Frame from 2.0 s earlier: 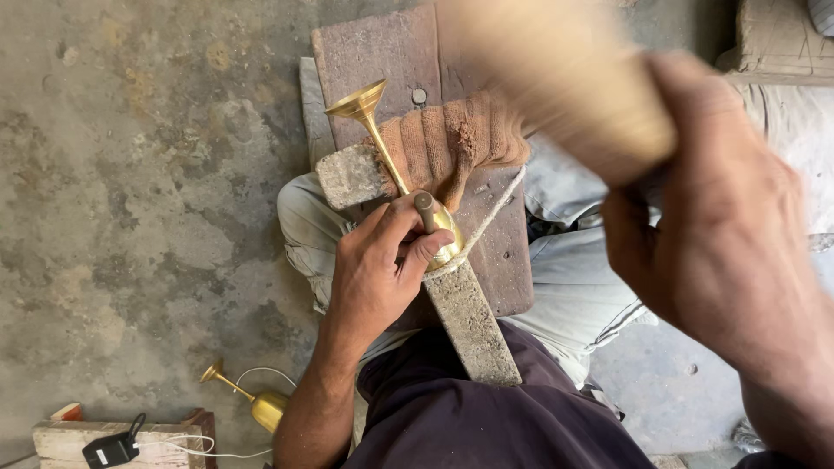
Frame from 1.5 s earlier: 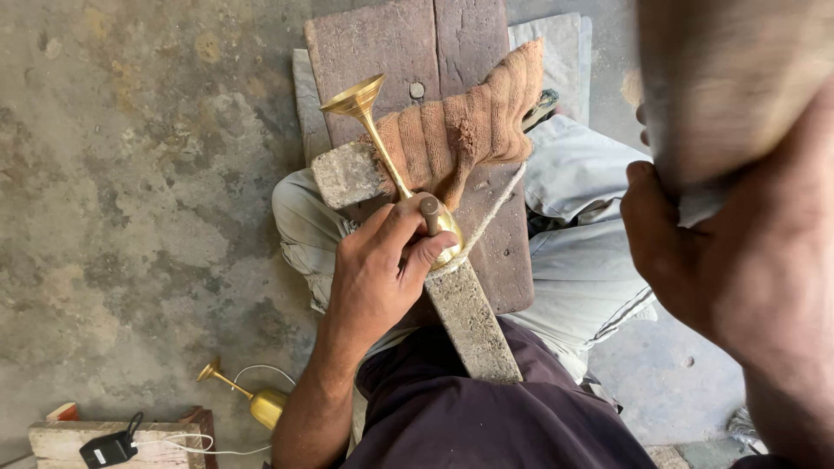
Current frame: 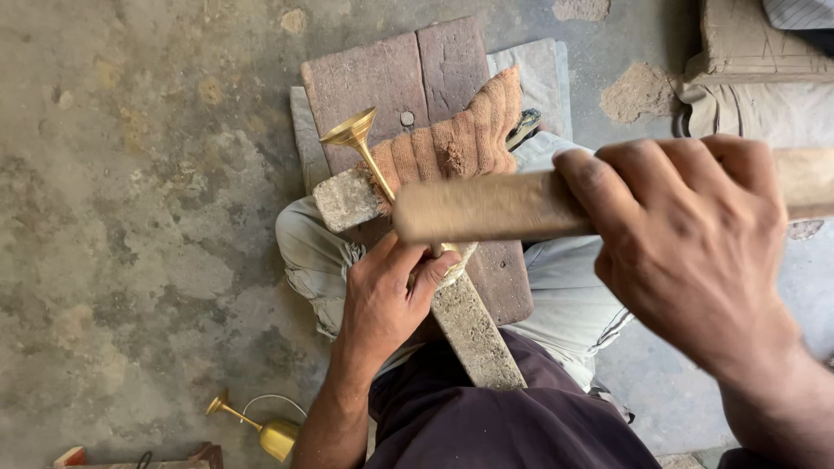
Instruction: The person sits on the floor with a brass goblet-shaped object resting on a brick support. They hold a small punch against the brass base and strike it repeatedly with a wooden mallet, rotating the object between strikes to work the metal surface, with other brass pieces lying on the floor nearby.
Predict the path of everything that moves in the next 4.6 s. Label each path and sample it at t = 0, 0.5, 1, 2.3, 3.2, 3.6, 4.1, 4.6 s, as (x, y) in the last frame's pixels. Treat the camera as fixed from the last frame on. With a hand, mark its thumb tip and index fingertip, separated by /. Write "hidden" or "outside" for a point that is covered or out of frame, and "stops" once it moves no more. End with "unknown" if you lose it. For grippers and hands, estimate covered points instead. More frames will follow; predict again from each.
wooden mallet: (573, 202) (532, 328) (502, 319) (678, 65) (643, 88) (685, 81) (682, 85) (583, 142)
small metal punch: (435, 249) (385, 239) (396, 209) (474, 210) (447, 222) (457, 220) (450, 222) (450, 226)
brass goblet: (388, 195) (406, 215) (427, 201) (420, 200) stops
left hand: (453, 257)/(434, 235) (415, 258)/(397, 236) (426, 235)/(409, 210) (484, 244)/(467, 202) (471, 243)/(447, 218) (473, 247)/(452, 211) (471, 248)/(451, 219) (472, 251)/(445, 226)
right hand: (607, 194)/(592, 153) (547, 380)/(515, 331) (494, 378)/(504, 339) (669, 164)/(669, 104) (685, 149)/(632, 86) (678, 143)/(635, 95) (646, 139)/(636, 68) (640, 143)/(630, 86)

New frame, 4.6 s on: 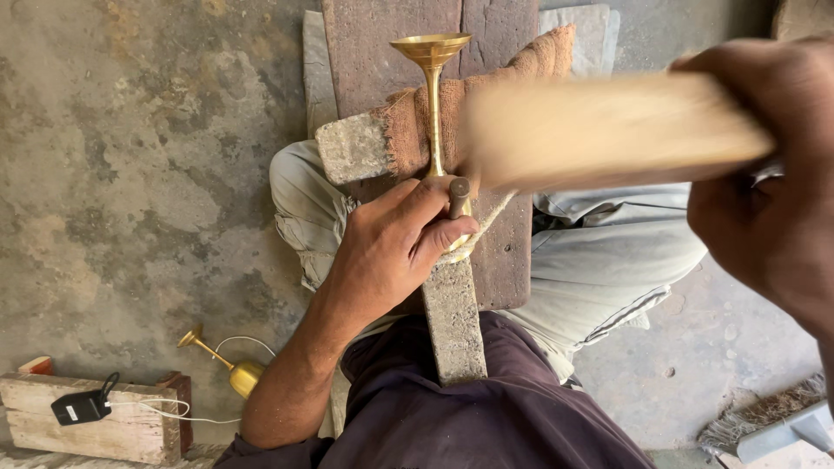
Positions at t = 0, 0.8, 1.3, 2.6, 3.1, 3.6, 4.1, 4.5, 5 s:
wooden mallet: (625, 130) (635, 138) (695, 123) (632, 119) (638, 125) (629, 166) (608, 66) (574, 145) (747, 114)
small metal punch: (459, 198) (460, 201) (466, 209) (503, 181) (462, 203) (413, 206) (418, 196) (453, 204) (496, 214)
left hand: (476, 229)/(453, 198) (478, 235)/(458, 202) (477, 238)/(465, 200) (499, 216)/(492, 171) (480, 221)/(463, 197) (454, 217)/(435, 207) (451, 225)/(431, 207) (463, 237)/(448, 205) (477, 234)/(491, 207)
right hand: (688, 142)/(698, 73) (704, 156)/(686, 87) (715, 161)/(698, 95) (666, 134)/(674, 82) (674, 163)/(695, 75) (733, 178)/(718, 92) (661, 122)/(644, 45) (675, 120)/(637, 68) (697, 184)/(697, 141)

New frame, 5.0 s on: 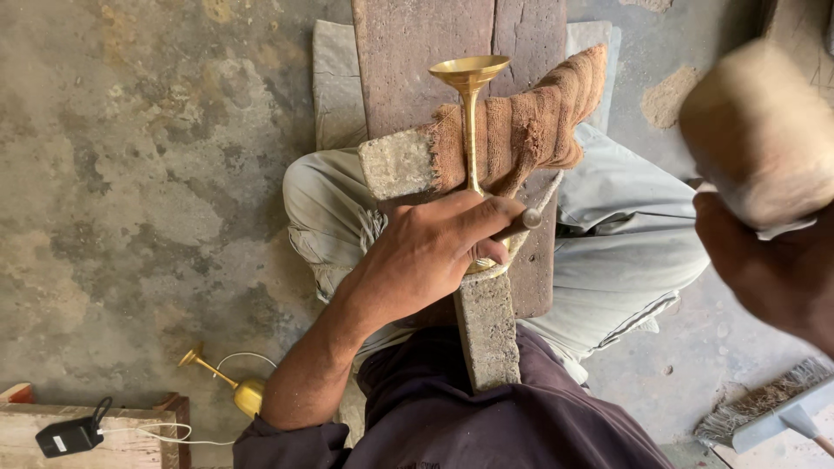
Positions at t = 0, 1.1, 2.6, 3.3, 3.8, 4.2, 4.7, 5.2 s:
wooden mallet: (762, 130) (671, 153) (749, 104) (665, 83) (673, 74) (584, 120) (562, 125) (565, 143)
small metal punch: (517, 224) (456, 188) (486, 199) (476, 202) (472, 204) (460, 202) (454, 201) (455, 214)
left hand: (496, 244)/(514, 218) (493, 223)/(477, 202) (498, 237)/(481, 202) (494, 237)/(483, 203) (491, 238)/(476, 211) (486, 236)/(462, 213) stops
right hand: (713, 195)/(716, 154) (719, 184)/(726, 107) (672, 165)/(708, 92) (679, 154)/(680, 56) (672, 145)/(661, 62) (668, 138)/(650, 71) (655, 124)/(635, 79) (663, 129)/(637, 84)

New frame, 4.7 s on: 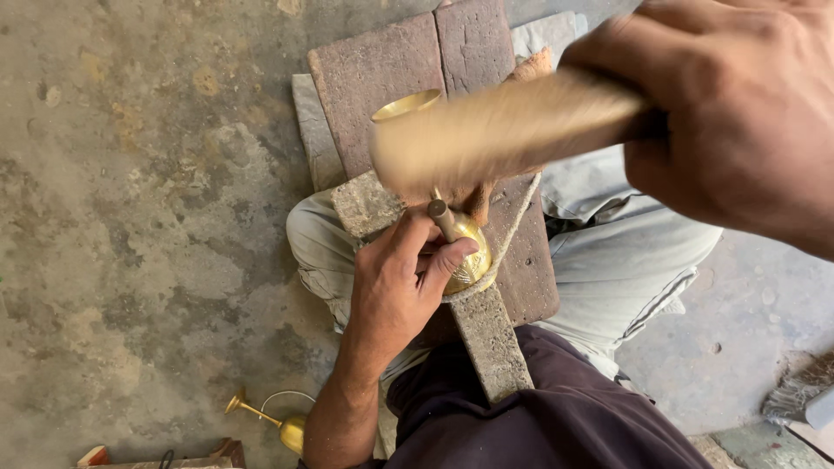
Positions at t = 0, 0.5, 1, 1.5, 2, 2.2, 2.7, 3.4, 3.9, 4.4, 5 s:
wooden mallet: (528, 130) (533, 147) (541, 146) (526, 142) (515, 128) (570, 146) (586, 98) (637, 58) (617, 64) (611, 80) (585, 177)
small metal punch: (443, 219) (446, 231) (447, 234) (440, 235) (437, 237) (452, 233) (452, 222) (458, 221) (460, 224) (463, 225) (466, 235)
left hand: (474, 249)/(449, 230) (473, 247)/(452, 231) (475, 251)/(454, 231) (473, 253)/(452, 238) (474, 253)/(450, 238) (476, 243)/(455, 219) (481, 244)/(460, 220) (482, 245)/(460, 220) (482, 248)/(467, 219) (482, 254)/(465, 227) (482, 257)/(471, 217)
right hand: (620, 112)/(587, 73) (627, 115)/(588, 78) (636, 111)/(585, 62) (610, 125)/(588, 83) (631, 148)/(591, 97) (683, 127)/(642, 72) (667, 118)/(636, 76) (669, 127)/(628, 76) (681, 132)/(637, 65) (668, 139)/(637, 69) (677, 169)/(654, 111)

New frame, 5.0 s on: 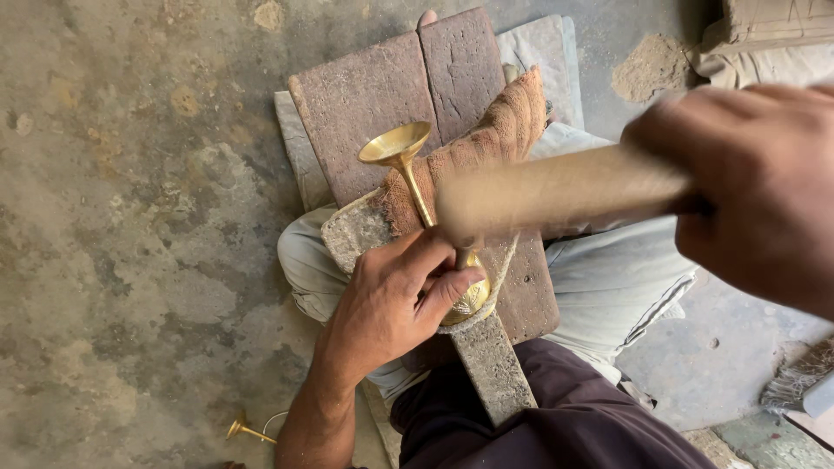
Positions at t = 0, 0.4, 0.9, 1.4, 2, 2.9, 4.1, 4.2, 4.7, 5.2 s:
wooden mallet: (580, 189) (585, 186) (522, 151) (465, 198) (477, 201) (537, 200) (562, 234) (565, 211) (586, 250) (616, 178)
small metal punch: (463, 254) (467, 251) (386, 254) hidden hidden hidden hidden hidden hidden (392, 243)
left hand: (480, 276)/(467, 235) (473, 272)/(450, 256) (436, 252)/(408, 254) (442, 244)/(423, 236) (448, 251)/(434, 248) (456, 256)/(436, 249) (450, 275)/(431, 263) (445, 275)/(428, 263) (449, 279)/(438, 260) (438, 248)/(422, 245)
right hand: (673, 179)/(647, 122) (684, 193)/(648, 140) (663, 126)/(598, 65) (504, 160)/(486, 116) (557, 152)/(543, 115) (597, 142)/(578, 119) (618, 206)/(608, 161) (626, 192)/(609, 156) (615, 203)/(622, 164) (650, 185)/(639, 148)

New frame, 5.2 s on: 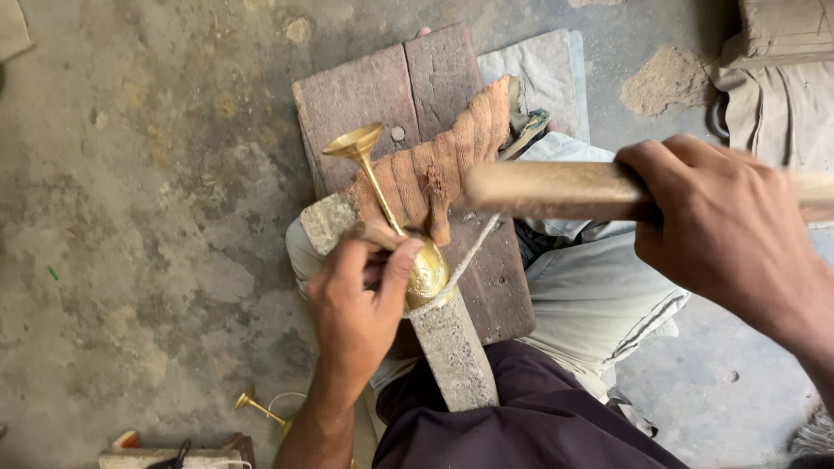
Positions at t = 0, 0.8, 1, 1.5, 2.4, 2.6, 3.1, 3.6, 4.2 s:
wooden mallet: (612, 190) (622, 134) (666, 111) (675, 104) (668, 110) (650, 131) (646, 135) (593, 216) (584, 220)
small metal punch: (379, 237) (467, 225) (477, 226) (484, 227) (482, 233) (471, 236) (468, 239) (466, 250) (458, 253)
left hand: (422, 244)/(408, 241) (468, 261)/(455, 223) (472, 262)/(463, 220) (478, 260)/(472, 221) (476, 265)/(471, 223) (469, 263)/(468, 228) (468, 269)/(461, 232) (467, 275)/(460, 241) (463, 269)/(456, 243)
right hand: (647, 199)/(636, 160) (631, 207)/(627, 153) (624, 211)/(646, 152) (638, 209)/(644, 164) (652, 199)/(654, 151) (642, 198)/(658, 151) (656, 213)/(648, 174) (673, 231)/(667, 176) (666, 234)/(650, 185)

